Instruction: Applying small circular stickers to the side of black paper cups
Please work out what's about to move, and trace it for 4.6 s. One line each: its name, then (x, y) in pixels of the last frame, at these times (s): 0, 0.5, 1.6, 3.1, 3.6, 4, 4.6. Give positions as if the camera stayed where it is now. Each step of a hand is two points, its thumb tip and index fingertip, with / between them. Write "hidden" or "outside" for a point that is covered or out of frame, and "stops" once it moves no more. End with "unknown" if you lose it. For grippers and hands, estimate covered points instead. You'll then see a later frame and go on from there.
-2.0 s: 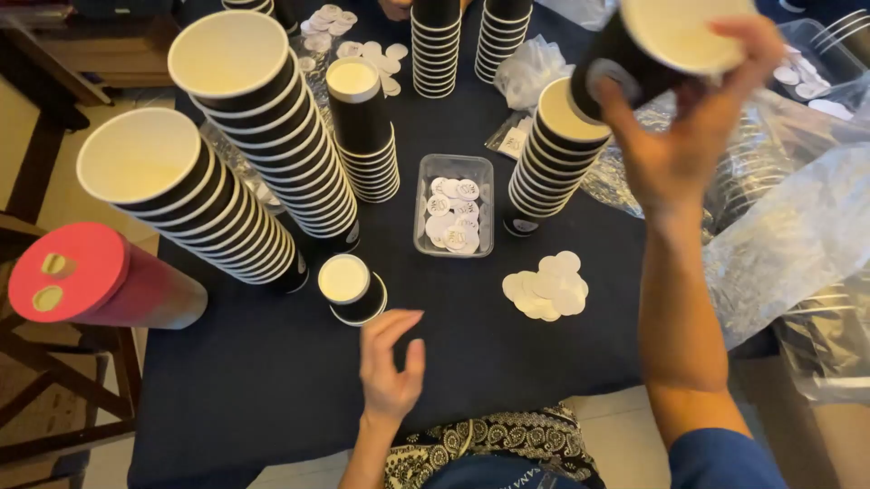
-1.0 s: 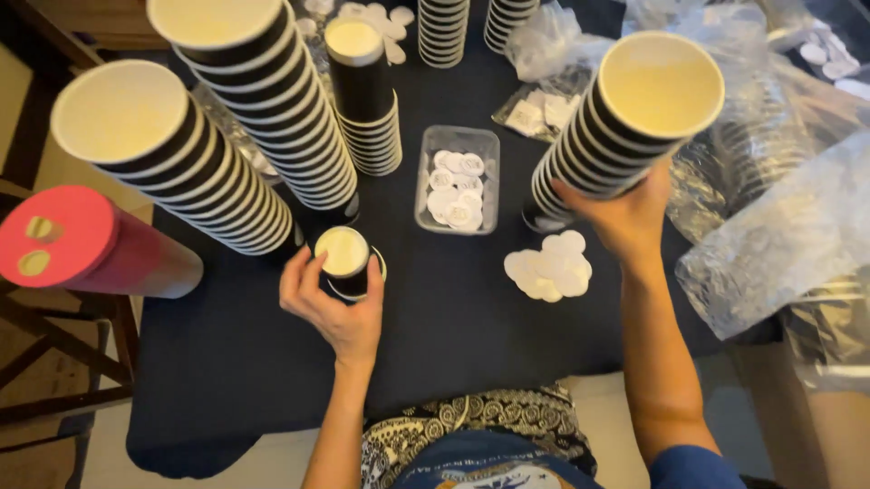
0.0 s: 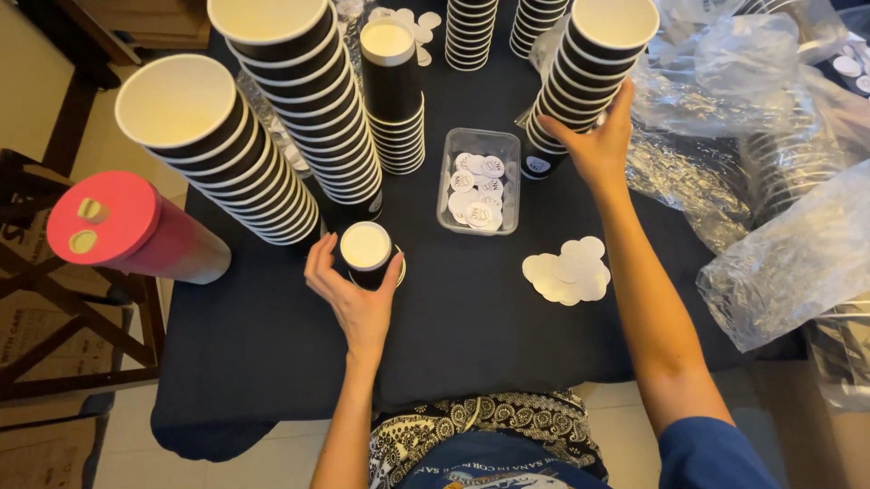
upright stack of stickered black cups: (574, 98) (551, 128) stops
upside-down stack of black cups: (394, 98) (394, 98) (368, 225) (341, 234) stops
black paper cup: (371, 255) (375, 253) (281, 384) (431, 258) stops
round white logo sticker: hidden hidden hidden hidden (478, 294) (484, 298) (502, 227)
left hand: (397, 254)/(331, 239) (407, 272)/(350, 240) (315, 341)/(334, 311) (496, 333)/(491, 314) (472, 301)/(470, 281) (482, 304)/(474, 291) (496, 227)/(488, 219)
right hand: (541, 116)/(607, 68) (391, 140)/(439, 69) (359, 278)/(383, 195) (487, 322)/(485, 311) (482, 299)/(490, 278) (489, 295)/(491, 281) (517, 227)/(521, 218)

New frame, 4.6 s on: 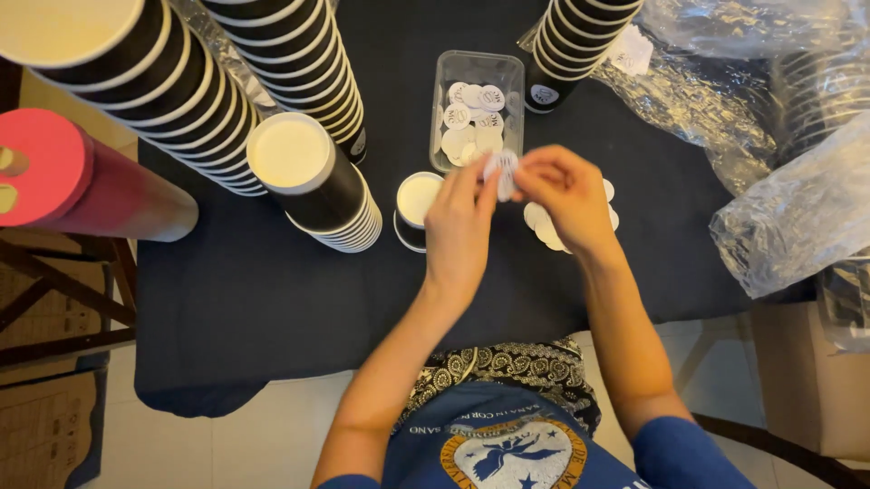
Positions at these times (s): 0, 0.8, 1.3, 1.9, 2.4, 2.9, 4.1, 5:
round white logo sticker: (502, 171) (514, 250) (503, 275) (511, 264) (502, 276) (507, 304) stops
left hand: (495, 172)/(486, 162) (518, 267)/(516, 242) (496, 286)/(493, 272) (511, 286)/(507, 262) (499, 294)/(498, 281) (511, 312)/(502, 297) (508, 318)/(499, 306) (513, 316)/(504, 307)
right hand: (518, 171)/(521, 161) (518, 260)/(522, 241) (499, 295)/(505, 277) (512, 281)/(512, 278) (496, 295)/(502, 278) (499, 323)/(507, 294) (499, 330)/(506, 309) (505, 335)/(509, 308)

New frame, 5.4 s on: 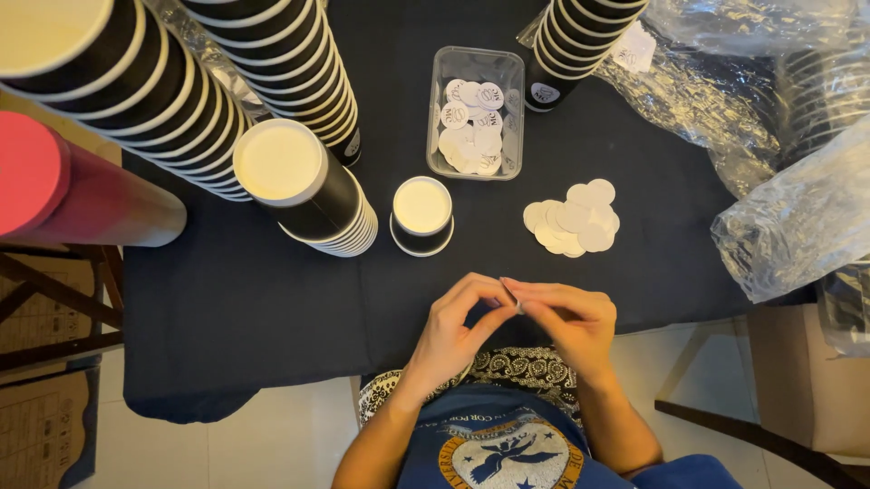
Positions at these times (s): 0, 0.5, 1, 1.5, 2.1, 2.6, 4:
black paper cup: (421, 215) (421, 215) (421, 215) (425, 201) (500, 273) (547, 334) (425, 211)
black paper cup: hidden hidden hidden hidden hidden (477, 317) (446, 324)
round white logo sticker: (517, 307) (488, 270) (489, 276) (500, 263) (561, 209) (565, 243) (514, 215)
round white sticker backing: (521, 307) (567, 236) hidden hidden hidden hidden hidden
left hand: (513, 307)/(512, 301) (470, 279)/(466, 279) (493, 292)/(474, 271) (461, 230)/(382, 191) (495, 277)/(455, 234) (515, 335)/(472, 272) (467, 390)/(452, 277)
right hand: (513, 306)/(515, 298) (559, 242)/(571, 231) (502, 280)/(502, 284) (518, 273)/(518, 265) (476, 307)/(569, 227) (516, 352)/(591, 262) (498, 280)/(519, 220)

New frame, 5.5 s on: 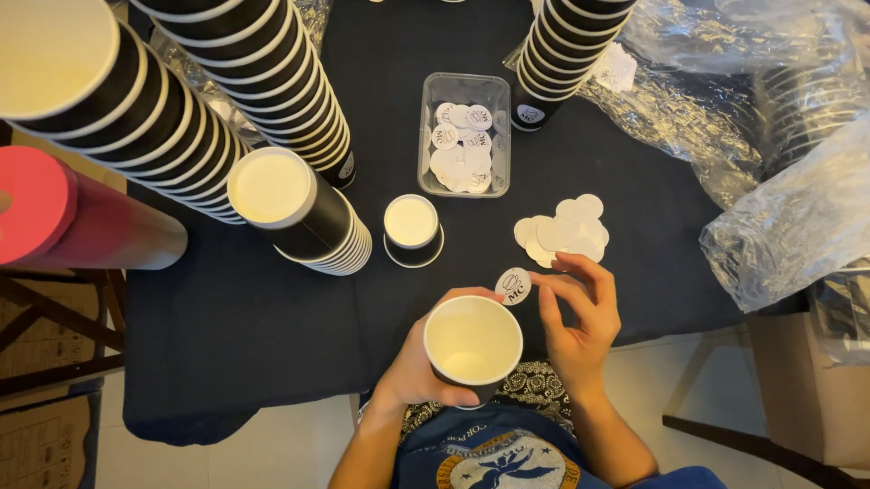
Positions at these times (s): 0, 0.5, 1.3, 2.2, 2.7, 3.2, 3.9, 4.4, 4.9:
black paper cup: (472, 348) (465, 364) (426, 360) (462, 303) (482, 297) (479, 302) (476, 302) (493, 305) (480, 294)
round white logo sticker: (513, 285) (508, 308) (577, 297) (551, 349) (498, 337) (491, 321) (488, 318) (506, 326) (490, 318)
left hand: (479, 400)/(492, 299) (471, 427)/(483, 313) (423, 430)/(451, 316) (486, 331)/(457, 264) (483, 284)/(474, 257) (479, 275)/(471, 256) (484, 282)/(468, 259) (496, 289)/(485, 265) (464, 283)/(471, 258)
right hand: (545, 285)/(536, 276) (533, 309)/(532, 296) (591, 302)/(600, 299) (569, 347)/(576, 342) (518, 332)/(526, 338) (511, 320)/(515, 321) (499, 322)/(511, 313) (478, 326)/(525, 244) (475, 343)/(503, 247)

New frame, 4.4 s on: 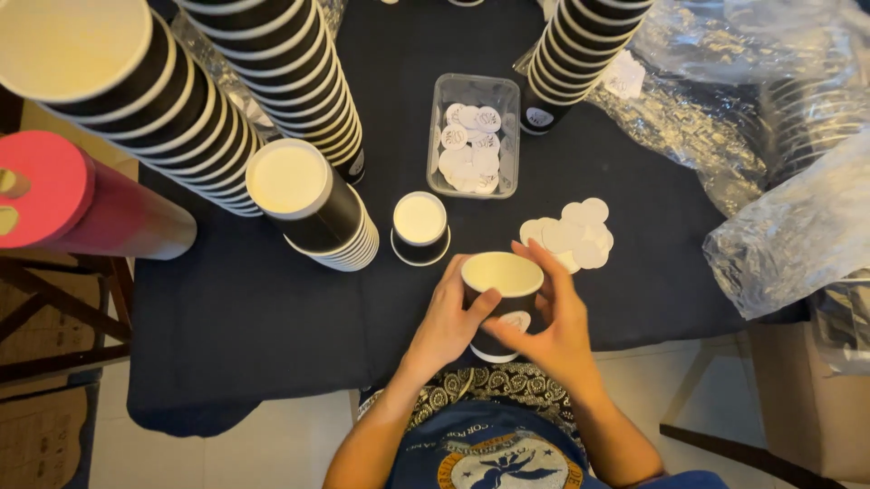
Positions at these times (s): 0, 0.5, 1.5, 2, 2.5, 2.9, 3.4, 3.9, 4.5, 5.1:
black paper cup: (420, 228) (420, 228) (421, 228) (461, 248) (440, 266) (443, 267) (444, 242) stops
black paper cup: (500, 302) (487, 291) (581, 145) (572, 151) stops
round white logo sticker: (513, 323) (497, 316) (554, 168) (550, 175) stops
round white logo sticker: hidden hidden hidden hidden hidden hidden (476, 164) (488, 175) (500, 297) (506, 320)
left hand: (503, 287)/(492, 264) (472, 280)/(478, 256) (456, 247)/(381, 208) (476, 280)/(436, 223) (444, 265)/(434, 241) (420, 251)/(443, 233) (477, 266)/(410, 218) (462, 294)/(417, 275) (490, 314)/(490, 296) (510, 333)/(496, 311)
right hand: (484, 323)/(533, 243) (480, 340)/(510, 245) (545, 168)/(609, 123) (517, 257)/(574, 187) (466, 285)/(479, 247) (463, 186)/(462, 158) (482, 167)/(482, 157) (492, 179)/(504, 174) (495, 317)/(506, 297) (506, 344)/(510, 324)

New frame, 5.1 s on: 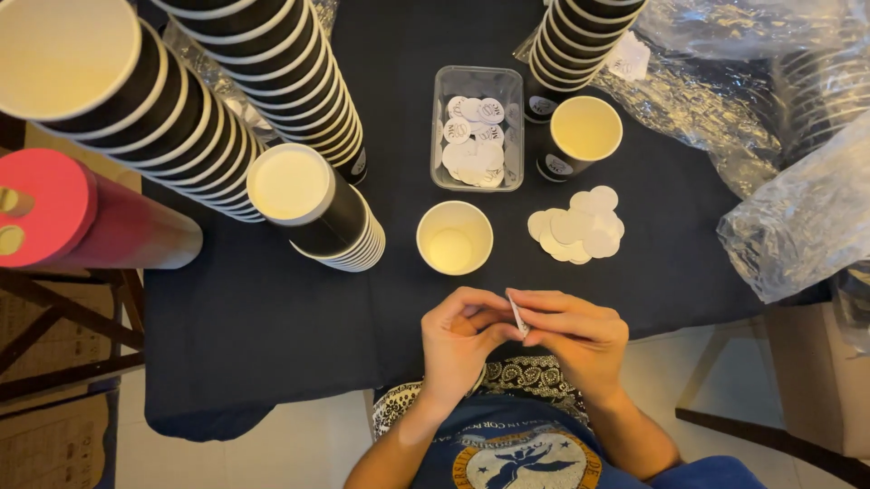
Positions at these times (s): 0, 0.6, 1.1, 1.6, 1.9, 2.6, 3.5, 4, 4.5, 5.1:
round white logo sticker: (517, 314) (526, 310) (514, 307) (513, 314) (514, 308) (492, 283) (514, 284) (509, 296) (511, 303) (540, 304)
round white sticker backing: hidden hidden hidden hidden (518, 309) (564, 232) hidden hidden hidden hidden
left hand: (521, 326)/(506, 305) (518, 314)/(510, 298) (512, 323)/(507, 303) (516, 318)/(509, 306) (513, 311)/(509, 306) (476, 297)/(473, 296) (503, 300)/(481, 279) (491, 306)/(486, 305) (483, 311)/(482, 308) (479, 271)/(418, 209)
right hand: (517, 338)/(521, 317) (539, 304)/(533, 303) (505, 331)/(514, 297) (505, 336)/(506, 304) (516, 311)/(512, 303) (560, 241)/(566, 220) (524, 296)/(526, 287) (518, 309)/(520, 290) (532, 310)/(536, 295) (552, 308)/(559, 303)

